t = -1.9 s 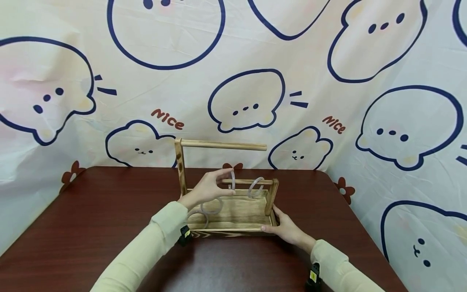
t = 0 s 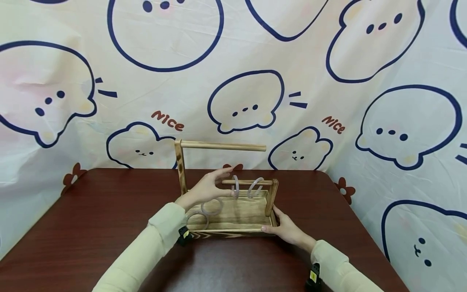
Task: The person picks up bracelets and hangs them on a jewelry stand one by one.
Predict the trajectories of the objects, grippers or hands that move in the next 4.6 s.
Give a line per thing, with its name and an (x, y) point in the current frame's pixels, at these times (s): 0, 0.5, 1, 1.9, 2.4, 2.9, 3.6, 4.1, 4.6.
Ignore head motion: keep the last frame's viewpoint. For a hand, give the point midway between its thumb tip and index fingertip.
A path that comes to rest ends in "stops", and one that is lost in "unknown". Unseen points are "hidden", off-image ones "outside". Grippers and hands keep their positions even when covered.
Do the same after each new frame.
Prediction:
left hand: (230, 180) (211, 173) (200, 199) (183, 209) (181, 211) stops

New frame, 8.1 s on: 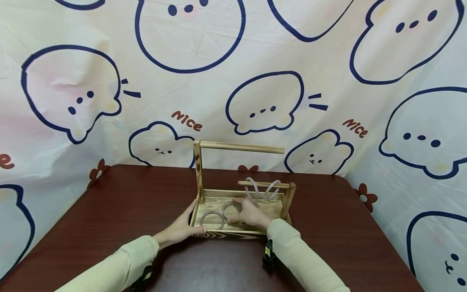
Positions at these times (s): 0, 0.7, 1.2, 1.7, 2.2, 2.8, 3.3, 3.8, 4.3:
translucent pale bangle bracelet: (231, 213) (225, 211) (223, 209) (223, 204) (224, 205) (229, 204) (236, 203) (247, 196) (260, 186)
right hand: (224, 208) (217, 207) (213, 209) (214, 203) (217, 205) (221, 202) (229, 202) (240, 195) (253, 184)

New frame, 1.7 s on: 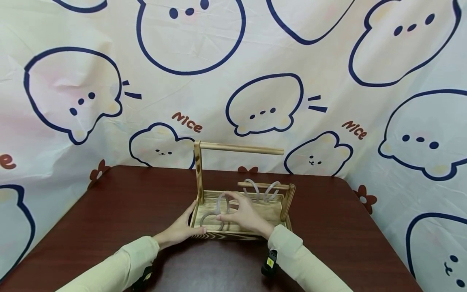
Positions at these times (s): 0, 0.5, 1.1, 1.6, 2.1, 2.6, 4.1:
translucent pale bangle bracelet: (223, 205) (224, 206) (228, 205) (236, 204) (247, 197) (260, 186) (290, 164)
right hand: (214, 204) (217, 206) (221, 203) (229, 202) (240, 196) (253, 185) (284, 162)

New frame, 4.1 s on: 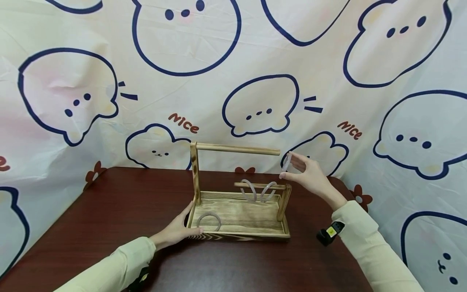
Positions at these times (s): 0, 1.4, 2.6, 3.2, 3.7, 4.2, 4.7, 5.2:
translucent pale bangle bracelet: (286, 164) (273, 153) (257, 148) (248, 148) (239, 148) (231, 147) (225, 149) (224, 153)
right hand: (280, 162) (266, 153) (251, 148) (241, 148) (232, 148) (223, 148) (218, 150) (217, 154)

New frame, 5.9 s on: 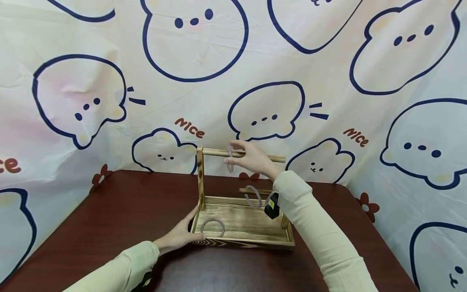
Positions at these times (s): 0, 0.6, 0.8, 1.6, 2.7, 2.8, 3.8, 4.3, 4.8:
translucent pale bangle bracelet: (213, 229) (213, 229) (213, 229) (213, 229) (213, 229) (213, 229) (213, 227) (215, 225) (221, 220)
right hand: (221, 152) (228, 146) (233, 143) (230, 161) (213, 214) (212, 215) (209, 226) (211, 223) (217, 218)

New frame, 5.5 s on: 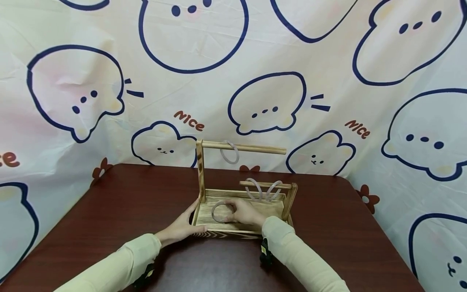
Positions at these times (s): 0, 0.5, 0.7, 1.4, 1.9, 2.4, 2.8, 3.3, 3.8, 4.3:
translucent pale bangle bracelet: (223, 213) (223, 212) (222, 213) (222, 213) (220, 212) (217, 209) (220, 205) (224, 206) (226, 204) (230, 202)
right hand: (218, 211) (214, 212) (213, 212) (214, 213) (213, 212) (210, 205) (212, 201) (213, 206) (216, 203) (222, 201)

